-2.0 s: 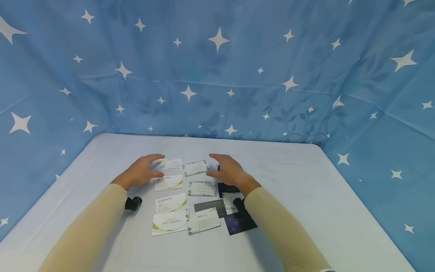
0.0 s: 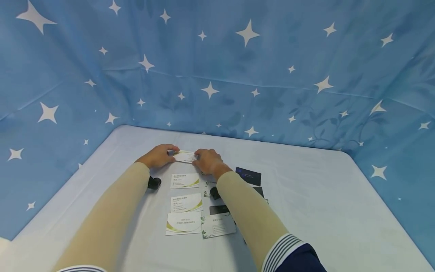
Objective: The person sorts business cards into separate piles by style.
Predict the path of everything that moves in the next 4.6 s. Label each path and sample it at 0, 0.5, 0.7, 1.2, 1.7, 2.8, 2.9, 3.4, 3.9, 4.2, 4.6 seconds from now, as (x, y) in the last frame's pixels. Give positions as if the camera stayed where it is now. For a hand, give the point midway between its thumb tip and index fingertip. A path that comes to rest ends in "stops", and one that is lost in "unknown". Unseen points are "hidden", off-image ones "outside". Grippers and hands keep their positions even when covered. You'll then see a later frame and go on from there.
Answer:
white business card with gold curve: (185, 181) (185, 181) (185, 181) (185, 181) (185, 181) (185, 179) (185, 179) (185, 165) (183, 156) stops
left hand: (179, 155) (178, 153) (178, 154) (182, 154) (183, 176) (179, 179) (179, 177) (178, 162) (177, 152) stops
right hand: (196, 158) (196, 157) (196, 157) (200, 154) (197, 176) (197, 179) (197, 179) (197, 165) (196, 156) stops

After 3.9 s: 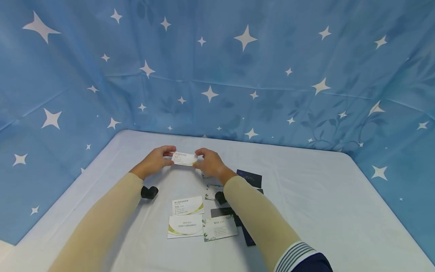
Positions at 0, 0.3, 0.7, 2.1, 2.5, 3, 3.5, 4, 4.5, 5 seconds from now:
white business card with gold curve: (188, 206) (188, 206) (188, 206) (188, 206) (188, 206) (188, 206) (188, 203) (186, 192) (186, 171) (185, 160)
left hand: (177, 155) (177, 154) (179, 156) (183, 172) (183, 200) (182, 206) (183, 205) (182, 193) (178, 169) (179, 158)
right hand: (197, 158) (196, 157) (197, 158) (198, 170) (201, 194) (202, 203) (202, 203) (202, 191) (200, 171) (198, 160)

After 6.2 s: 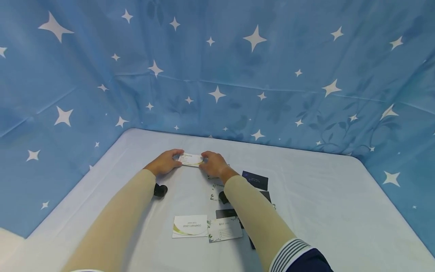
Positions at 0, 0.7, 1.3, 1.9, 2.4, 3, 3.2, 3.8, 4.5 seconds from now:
white business card with gold curve and centered title: (190, 226) (190, 226) (190, 226) (192, 213) (192, 212) (193, 208) (193, 203) (194, 174) (193, 164)
left hand: (185, 157) (189, 160) (192, 204) (190, 211) (188, 214) (189, 209) (188, 204) (188, 173) (187, 162)
right hand: (203, 159) (206, 163) (204, 213) (204, 214) (206, 214) (206, 211) (206, 205) (205, 175) (202, 163)

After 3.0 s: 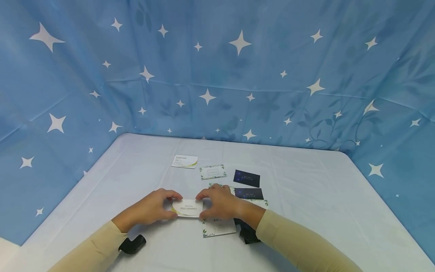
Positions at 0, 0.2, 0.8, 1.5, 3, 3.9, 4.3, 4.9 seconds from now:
white business card with gold curve and centered title: (187, 208) (187, 202) (186, 174) (185, 163) (183, 157) stops
left hand: (182, 209) (181, 204) (182, 174) (181, 164) (178, 161) (188, 161) (199, 166) (209, 172)
right hand: (200, 209) (199, 204) (198, 175) (195, 164) (198, 160) (201, 158) (218, 165) (227, 169)

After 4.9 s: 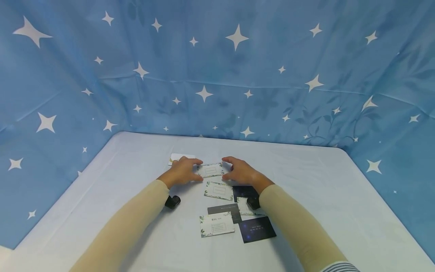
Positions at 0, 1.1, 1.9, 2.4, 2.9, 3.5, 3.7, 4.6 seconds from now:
left hand: (206, 171) (204, 162) (203, 161) (203, 161) (205, 160) (212, 190) stops
right hand: (225, 168) (222, 163) (221, 163) (221, 162) (220, 161) (230, 188) (230, 195) (224, 195)

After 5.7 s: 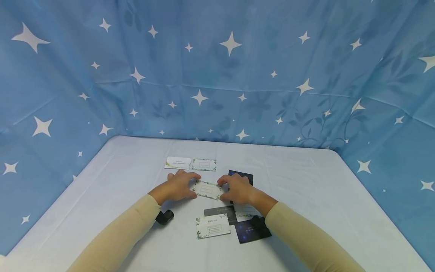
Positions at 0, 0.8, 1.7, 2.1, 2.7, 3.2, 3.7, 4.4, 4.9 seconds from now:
white business card with green leaf border: (208, 190) (208, 190) (208, 175) (205, 165) stops
left hand: (202, 189) (202, 189) (202, 174) (200, 165) (199, 163) (198, 162) (199, 163) (204, 164) (204, 187)
right hand: (221, 192) (220, 190) (219, 175) (216, 166) (214, 163) (216, 163) (217, 163) (218, 161) (223, 188)

